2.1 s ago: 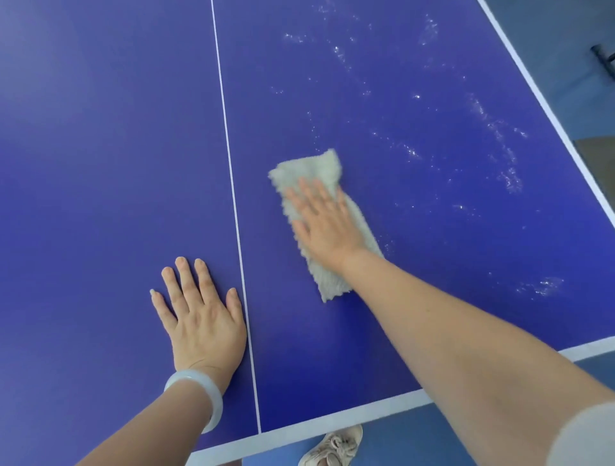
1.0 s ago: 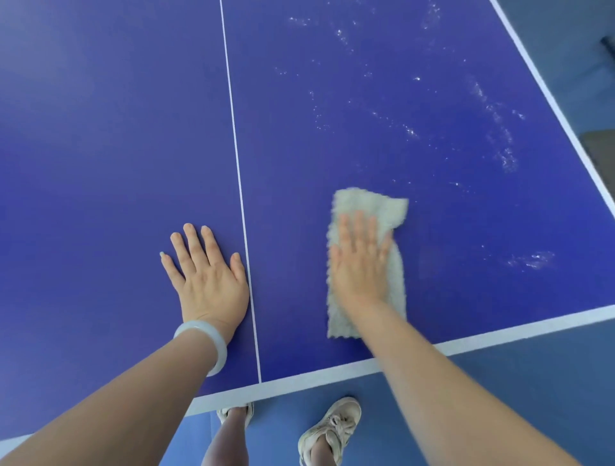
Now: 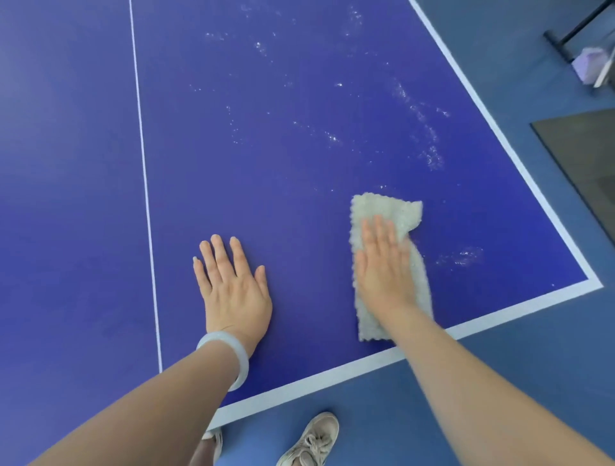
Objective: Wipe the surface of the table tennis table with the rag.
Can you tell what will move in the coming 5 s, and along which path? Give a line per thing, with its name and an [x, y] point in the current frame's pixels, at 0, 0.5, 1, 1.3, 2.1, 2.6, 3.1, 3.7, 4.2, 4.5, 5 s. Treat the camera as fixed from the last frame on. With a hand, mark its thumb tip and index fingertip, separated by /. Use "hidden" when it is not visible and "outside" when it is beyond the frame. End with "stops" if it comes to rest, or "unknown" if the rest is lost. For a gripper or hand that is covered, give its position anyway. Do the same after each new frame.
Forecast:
pale gray-green rag: [389, 265] [404, 251] [420, 246] [351, 274] [356, 213] [326, 200] [212, 164] [255, 172] [289, 223] [389, 207] [398, 218]
left hand: [257, 268]/[228, 242] [251, 267]/[227, 242] [253, 264]/[229, 241] [257, 263]/[229, 242] [255, 266]/[229, 245] [159, 224]/[132, 207] [154, 220]/[129, 205] [155, 222]/[127, 209] [187, 208]/[128, 204] [207, 219]/[154, 207] [298, 251]/[264, 227]
right hand: [364, 248]/[371, 217] [380, 236]/[385, 206] [398, 232]/[402, 204] [321, 275]/[311, 245] [333, 199]/[340, 173] [303, 190]/[308, 161] [184, 169]/[170, 142] [230, 170]/[224, 143] [259, 219]/[259, 186] [369, 198]/[376, 171] [373, 209]/[378, 182]

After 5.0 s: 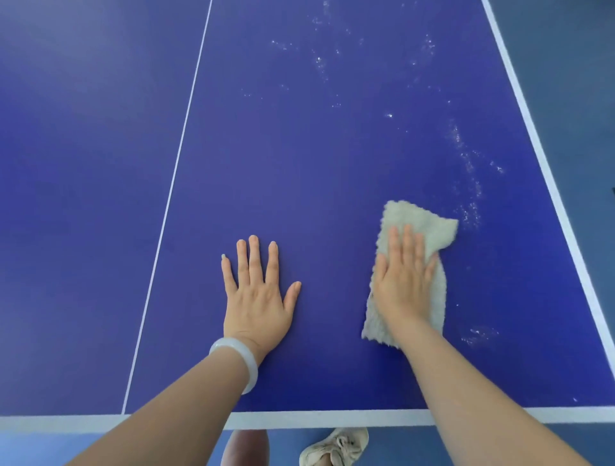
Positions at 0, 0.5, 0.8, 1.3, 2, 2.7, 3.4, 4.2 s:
pale gray-green rag: [409, 274] [440, 320] [435, 361] [474, 360] [581, 339] [572, 326] [528, 323] [574, 294]
left hand: [295, 281]/[269, 247] [297, 279]/[270, 248] [375, 289]/[349, 256] [374, 294]/[346, 260] [382, 295]/[364, 262] [412, 303]/[382, 266] [406, 301]/[379, 266] [407, 303]/[379, 268]
right hand: [386, 257]/[399, 230] [413, 302]/[428, 270] [405, 358]/[400, 320] [448, 360]/[440, 322] [558, 320]/[559, 289] [544, 309]/[542, 277] [497, 308]/[498, 275] [548, 293]/[533, 264]

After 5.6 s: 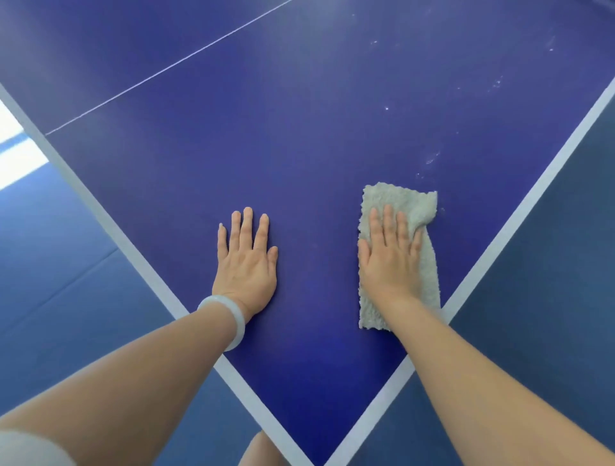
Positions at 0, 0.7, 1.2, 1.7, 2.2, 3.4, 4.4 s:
pale gray-green rag: [398, 256] [357, 307] [424, 239] [432, 191] [415, 189] [524, 173] [453, 189]
left hand: [270, 245]/[259, 213] [270, 245]/[259, 215] [272, 247]/[257, 218] [273, 244]/[260, 217] [335, 227]/[310, 205] [369, 220]/[336, 203] [362, 182]/[323, 177]
right hand: [368, 239]/[383, 209] [325, 299]/[326, 262] [396, 226]/[404, 194] [406, 179]/[416, 152] [387, 187]/[381, 160] [496, 174]/[499, 147] [430, 199]/[409, 178]

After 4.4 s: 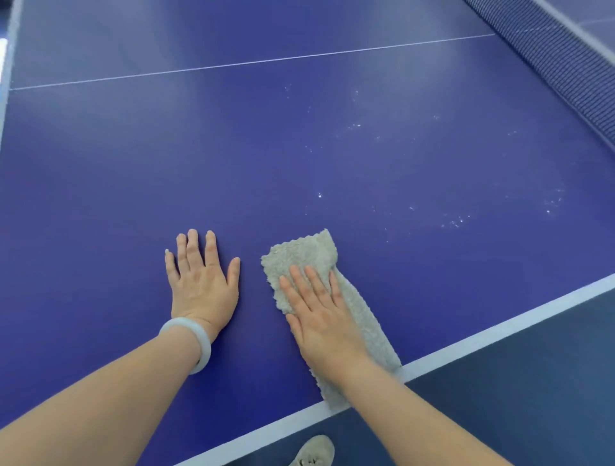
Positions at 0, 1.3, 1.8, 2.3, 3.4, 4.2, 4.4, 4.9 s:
pale gray-green rag: [325, 312] [276, 221] [331, 201] [349, 156] [292, 87] [385, 155] [304, 164] [349, 193]
left hand: [233, 258]/[205, 235] [233, 259]/[207, 242] [232, 168]/[208, 146] stops
right hand: [292, 311]/[289, 277] [247, 222]/[235, 196] [304, 194]/[307, 169] [330, 142]/[338, 121] [266, 79]/[270, 63] [367, 139]/[389, 128] [280, 150]/[295, 128] [329, 174]/[350, 154]

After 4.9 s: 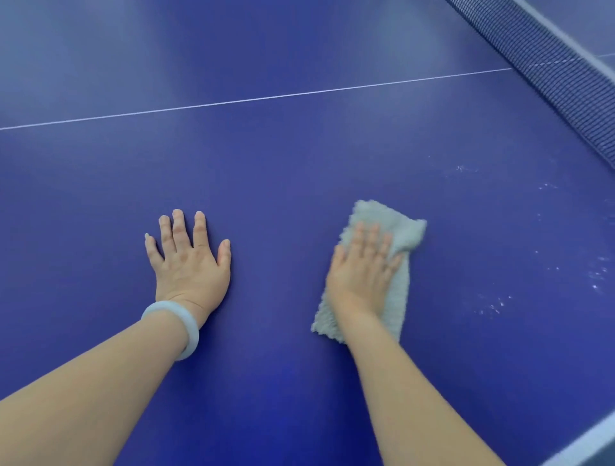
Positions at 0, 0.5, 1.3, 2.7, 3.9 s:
pale gray-green rag: [369, 272] [357, 284] [502, 313] [599, 407] [571, 322]
left hand: [221, 241]/[193, 215] [304, 308]/[277, 276] [298, 308]/[274, 276] [401, 315]/[380, 278] [409, 317]/[383, 279]
right hand: [345, 248]/[370, 223] [323, 270]/[330, 236] [475, 289]/[491, 264] [566, 386]/[585, 359] [542, 298]/[545, 270]

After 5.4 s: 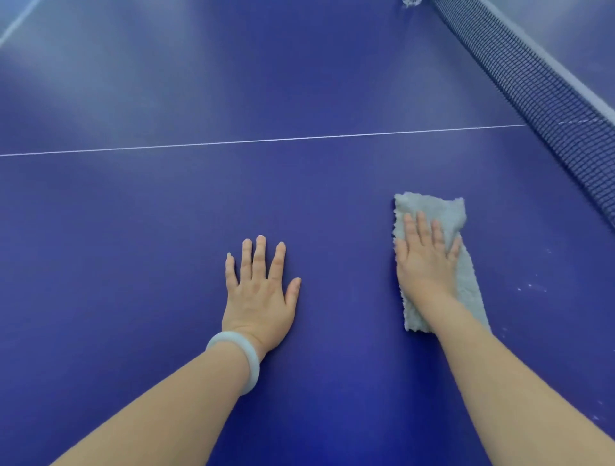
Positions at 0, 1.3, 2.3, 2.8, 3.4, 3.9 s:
pale gray-green rag: [436, 261] [418, 184] [371, 297] [398, 376] outside outside
left hand: [294, 277]/[278, 241] [292, 275]/[275, 242] [292, 276]/[275, 243] [282, 284]/[272, 258] [343, 420]/[320, 363] [340, 421]/[319, 365]
right hand: [405, 241]/[415, 215] [395, 168]/[407, 153] [331, 282]/[344, 247] [359, 353]/[374, 310] outside/[374, 414] outside/[415, 438]

